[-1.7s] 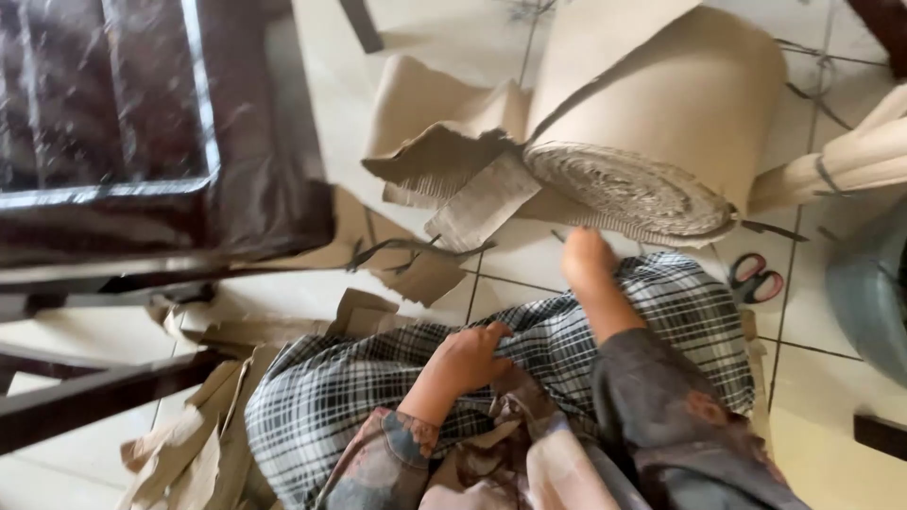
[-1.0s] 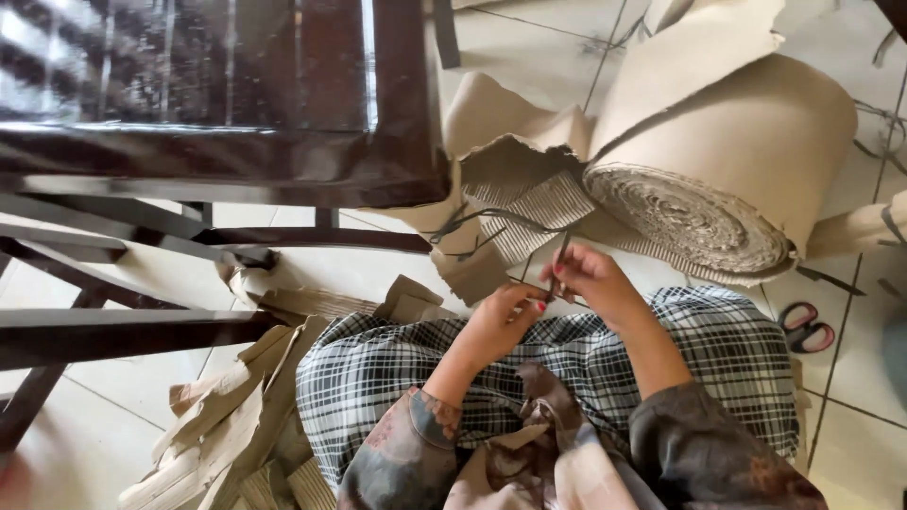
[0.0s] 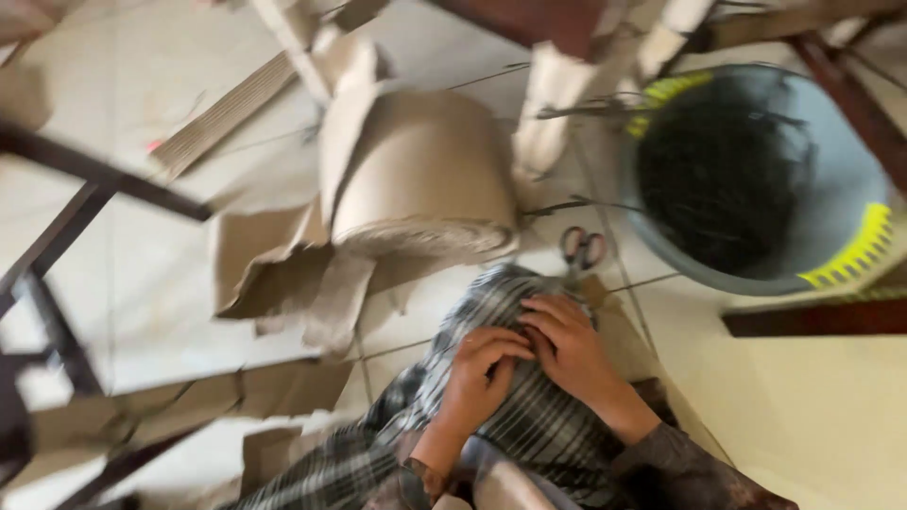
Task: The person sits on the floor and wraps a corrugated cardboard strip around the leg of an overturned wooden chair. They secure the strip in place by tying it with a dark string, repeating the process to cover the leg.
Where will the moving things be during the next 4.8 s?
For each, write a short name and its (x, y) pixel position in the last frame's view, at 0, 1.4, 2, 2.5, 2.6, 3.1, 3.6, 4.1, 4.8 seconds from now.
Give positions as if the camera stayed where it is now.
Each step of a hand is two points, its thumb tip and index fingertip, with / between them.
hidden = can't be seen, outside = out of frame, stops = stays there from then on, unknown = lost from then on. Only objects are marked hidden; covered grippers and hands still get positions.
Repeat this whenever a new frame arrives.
grey plastic basin of strings: (758, 177) (665, 243) (645, 238) stops
bunch of dark strings: hidden (619, 261) (565, 261) (354, 351) (332, 374) (329, 390) (366, 356) (401, 320) (352, 356)
dark tying string: hidden hidden hidden hidden hidden hidden (318, 421) (320, 417) (326, 388)
left hand: (516, 352)/(531, 355) (561, 302)/(575, 275) (547, 308)/(522, 256) (342, 384)/(349, 373) (322, 397)/(329, 389) (365, 400)/(365, 378) (316, 449)/(326, 451) (321, 423)/(322, 424) (305, 411)/(314, 405)
right hand: (527, 330)/(518, 317) (613, 285)/(614, 257) (557, 267)/(549, 263) (354, 388)/(356, 384) (365, 398)/(363, 382) (344, 364)/(354, 347) (352, 424)/(345, 411) (387, 334)/(384, 321) (367, 362)/(365, 357)

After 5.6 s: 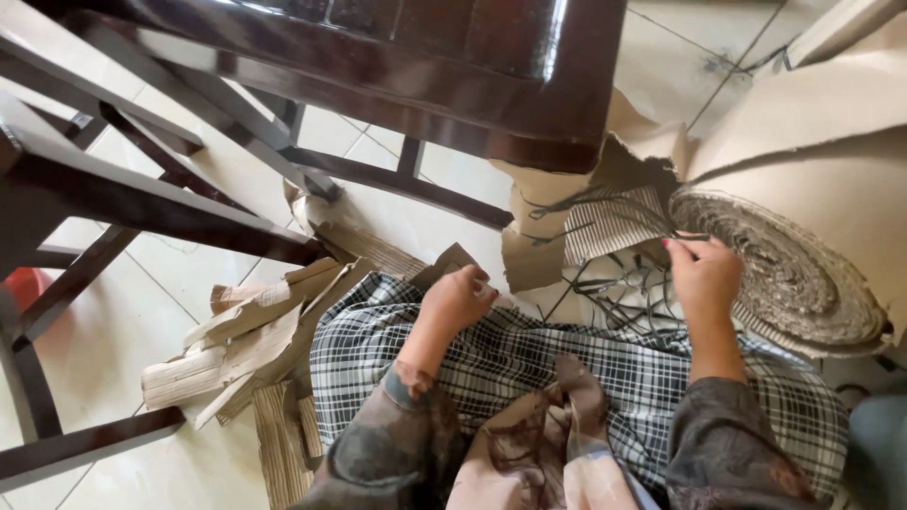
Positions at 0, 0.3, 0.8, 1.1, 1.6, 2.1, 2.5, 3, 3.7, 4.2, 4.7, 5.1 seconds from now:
dark tying string: (581, 255) (561, 235) (554, 247) (530, 247) (500, 280) (504, 293) (512, 292) (508, 283) (541, 296) (554, 284) stops
left hand: (494, 292)/(485, 282) (481, 275)/(469, 251) (482, 259)/(478, 228) (488, 264)/(483, 257) (488, 302)/(489, 300) (498, 317)/(500, 319) (503, 324)/(509, 323) (499, 336)/(492, 334) (530, 285)/(540, 283) (535, 278)/(545, 276) (543, 276)/(565, 266) (546, 275)/(563, 269)
right hand: (671, 246)/(675, 241) (601, 233)/(592, 227) (586, 227)/(583, 228) (580, 236)/(577, 239) (567, 287)/(564, 261) (503, 269)/(544, 247) (516, 269)/(539, 252) (514, 254)/(553, 236) (557, 294)/(554, 266) (565, 309)/(557, 294) (554, 297)/(546, 294) (559, 298)/(554, 276)

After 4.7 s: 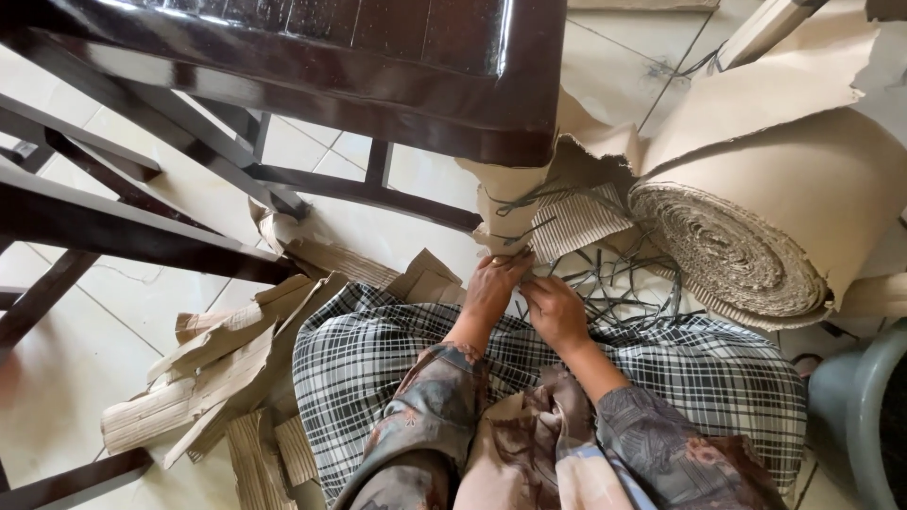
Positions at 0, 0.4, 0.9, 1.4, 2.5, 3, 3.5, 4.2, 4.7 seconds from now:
dark tying string: (524, 276) (524, 275) (521, 257) (513, 248) (516, 246) (514, 248) (519, 242) (510, 261) (502, 254)
left hand: (515, 269)/(535, 258) (518, 268)/(534, 261) (522, 269)/(532, 264) (520, 264)/(521, 264) (512, 258)/(527, 254) (509, 259)/(522, 255) (511, 262)/(521, 260) (496, 259)/(500, 256) (496, 258)/(496, 259)
right hand: (527, 288)/(519, 287) (532, 290)/(525, 269) (516, 281)/(520, 252) (497, 281)/(525, 244) (515, 260)/(531, 249) (509, 267)/(518, 238) (526, 256)/(520, 240) (527, 272)/(516, 269) (504, 266)/(501, 268)

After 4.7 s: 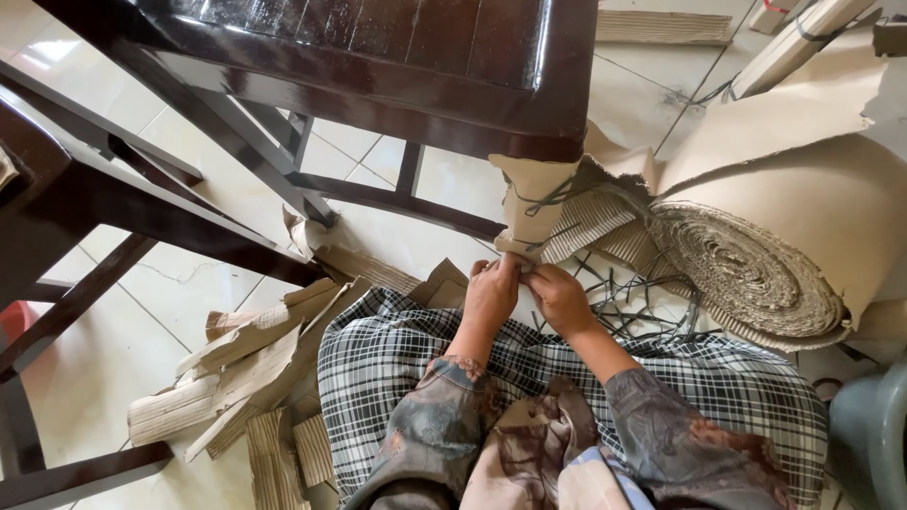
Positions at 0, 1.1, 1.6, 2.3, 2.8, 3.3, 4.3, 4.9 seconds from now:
dark tying string: (522, 265) (512, 283) (515, 268) (526, 266) (533, 266) (540, 272) stops
left hand: (516, 268)/(515, 270) (508, 281)/(515, 286) (495, 266)/(501, 271) (522, 279)/(518, 271) (535, 274)/(540, 272) (543, 273)/(530, 269) (531, 282)/(530, 273) (534, 271)/(525, 276)
right hand: (524, 276)/(520, 278) (527, 281)/(526, 277) (542, 251)/(544, 252) (540, 252)/(539, 250) (542, 253)/(544, 251) (553, 281)/(551, 278) (550, 274)/(548, 274) (552, 286)/(548, 288)

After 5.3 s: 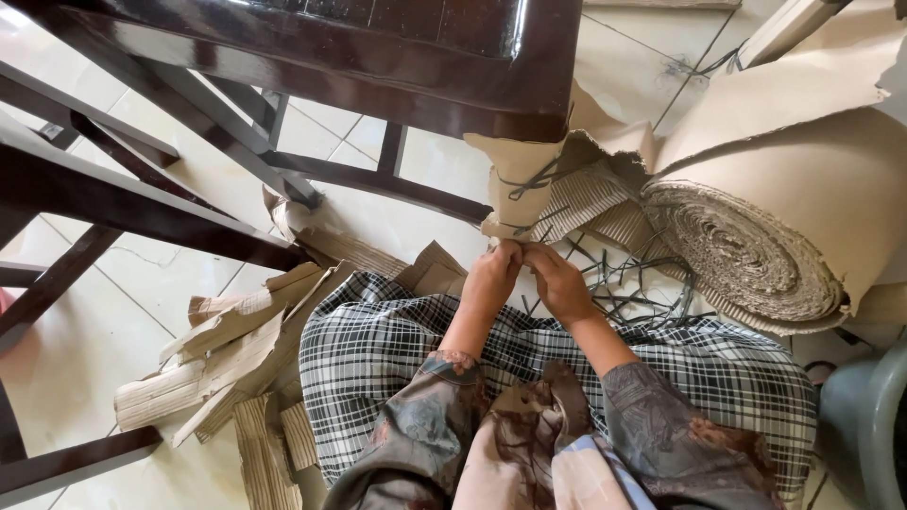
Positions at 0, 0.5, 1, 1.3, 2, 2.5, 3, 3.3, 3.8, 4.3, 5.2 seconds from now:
dark wooden chair: (354, 60) (354, 60) (354, 60) (354, 60) (354, 60) (354, 60) (354, 60) (354, 60) (354, 60) (354, 60) (387, 64)
tied cardboard wrap: (517, 188) (517, 188) (517, 188) (517, 188) (517, 188) (517, 188) (517, 188) (517, 188) (517, 188) (517, 188) (546, 178)
left hand: (520, 257)/(516, 260) (520, 258)/(514, 259) (519, 254)/(513, 259) (518, 258)/(513, 258) (514, 260)/(508, 257) (511, 262)/(501, 255) (511, 259)/(490, 245) (518, 261)/(491, 251) (503, 258)/(488, 252) (482, 283)/(470, 264) (398, 193)/(399, 193)
right hand: (530, 259)/(516, 255) (533, 248)/(540, 241) (539, 273)/(529, 270) (527, 269)/(519, 270) (525, 249)/(526, 252) (523, 261)/(517, 256) (523, 254)/(517, 256) (526, 256)/(518, 256) (545, 244)/(549, 242) (575, 260)/(578, 251) (464, 216)/(455, 190)

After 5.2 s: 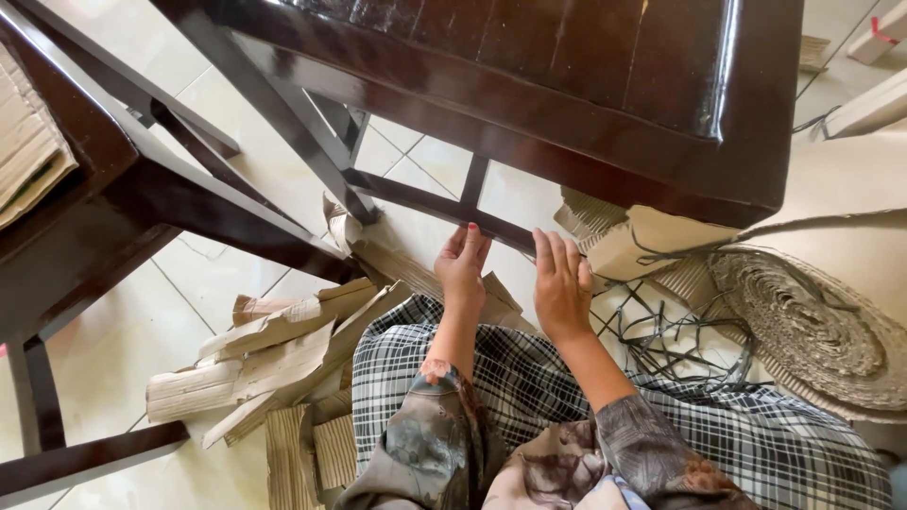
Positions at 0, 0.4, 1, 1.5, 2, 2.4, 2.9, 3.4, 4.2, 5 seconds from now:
dark wooden chair: (489, 99) (553, 108) (582, 129) stops
tied cardboard wrap: (652, 241) (768, 244) (776, 254) stops
long corrugated cardboard strip: (497, 302) (497, 302) (497, 302) (512, 305) (577, 331) (650, 323) (604, 285) (568, 267) (532, 262) (539, 265)
small corrugated cardboard scrap: hidden hidden hidden hidden (583, 355) (596, 384) stops
left hand: (473, 225)/(469, 223) (535, 247)/(534, 252) (548, 395)/(516, 376) (557, 406)/(541, 409) (551, 384)/(528, 396) (572, 382)/(546, 327) (536, 277)/(541, 267) (537, 238)/(534, 226) (618, 280)/(621, 247) (567, 302)/(593, 243)
right hand: (540, 258)/(536, 232) (611, 267)/(611, 243) (566, 348)/(562, 347) (545, 286)/(546, 284) (676, 321)/(674, 311) (723, 354)/(734, 338) (704, 380)/(714, 343) (687, 311)/(686, 335) (611, 294)/(651, 259) (636, 279)/(660, 283)

